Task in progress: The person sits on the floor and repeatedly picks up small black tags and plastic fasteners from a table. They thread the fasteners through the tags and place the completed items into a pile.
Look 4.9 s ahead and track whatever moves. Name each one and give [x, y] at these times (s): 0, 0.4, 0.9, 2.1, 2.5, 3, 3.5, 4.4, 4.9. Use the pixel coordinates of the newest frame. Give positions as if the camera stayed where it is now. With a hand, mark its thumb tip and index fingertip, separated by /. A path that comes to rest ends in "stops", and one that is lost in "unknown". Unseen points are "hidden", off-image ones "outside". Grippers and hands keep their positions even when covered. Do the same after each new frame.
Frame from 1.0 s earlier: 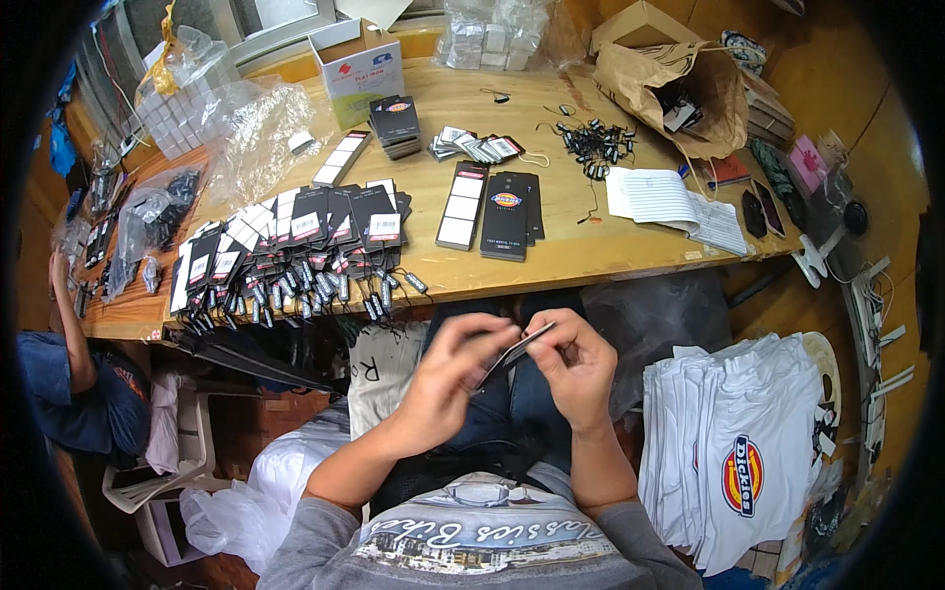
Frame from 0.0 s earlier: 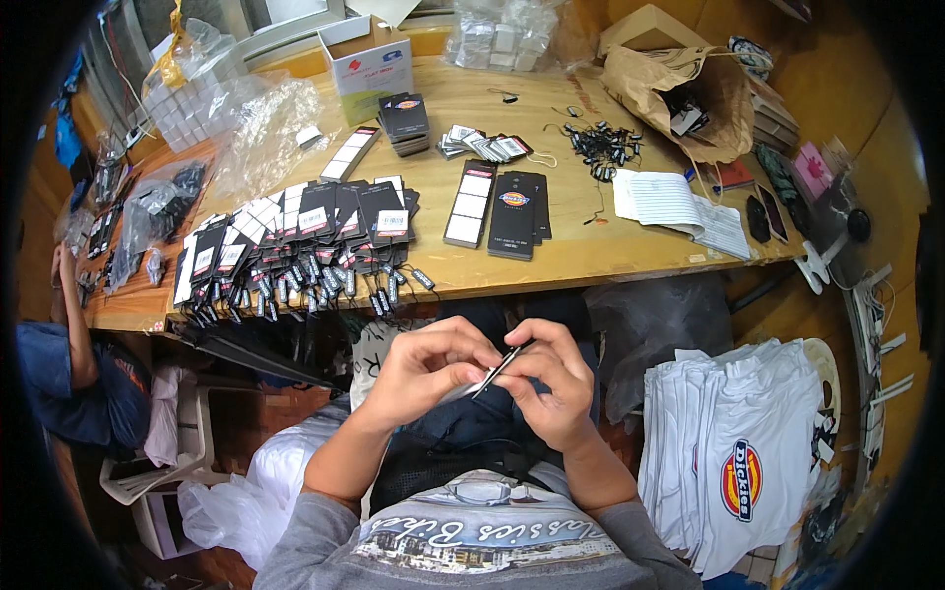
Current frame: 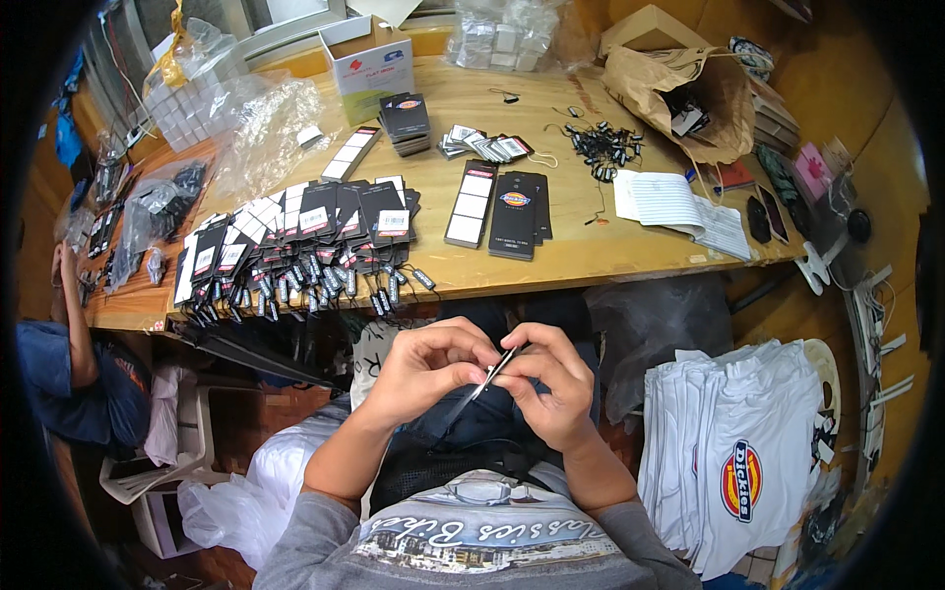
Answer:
black tag set with fastener: [496, 370] [476, 385] [475, 386] [507, 380] [489, 393] [490, 403] [300, 256] [258, 215] [258, 215]
left hand: [486, 375]/[493, 360] [481, 346]/[476, 348] [470, 345]/[466, 350] [507, 365]/[500, 342] [512, 374]/[512, 337] [470, 383]/[519, 367] [251, 272]/[268, 247] [476, 230]/[481, 163] [476, 188]/[470, 144]
right hand: [496, 377]/[512, 371] [507, 365]/[520, 357] [510, 379]/[508, 357] [538, 356]/[537, 348] [533, 370]/[540, 361] [516, 361]/[525, 352] [409, 302]/[407, 290] [528, 235]/[526, 177] [515, 192]/[528, 167]

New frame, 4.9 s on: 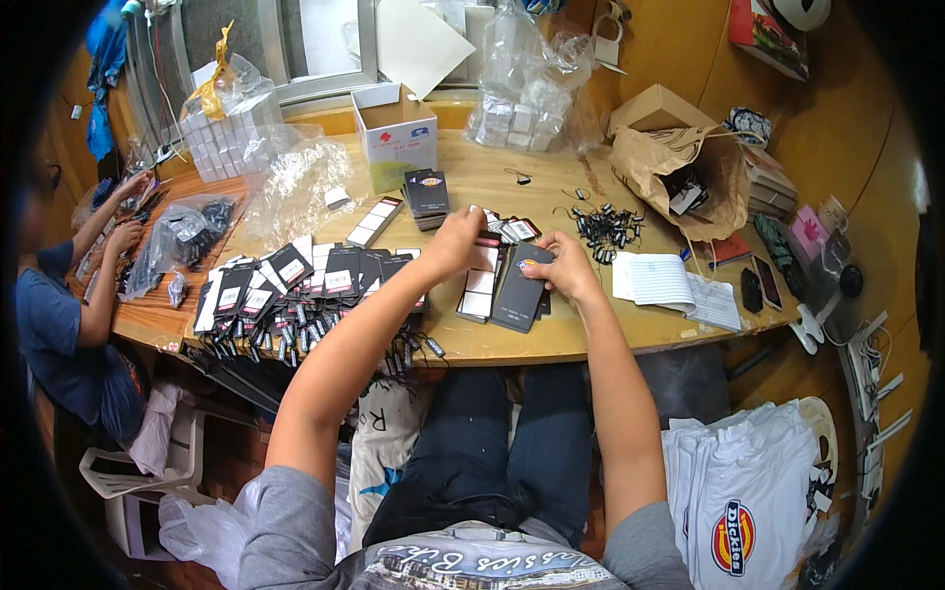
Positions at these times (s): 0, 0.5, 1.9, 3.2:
black Dickies logo tag: [521, 288] [498, 253] [495, 334] [479, 410]
long white-paneled tag: [480, 280] [485, 302] [495, 380] [491, 457]
small barcode tag: hidden hidden [489, 310] [469, 386]
left hand: [487, 265]/[484, 224] [488, 218]/[481, 208] [480, 300]/[477, 288] [461, 371]/[464, 359]
right hand: [522, 272]/[535, 248] [504, 212]/[508, 205] [553, 243]/[549, 238] [685, 171]/[679, 163]

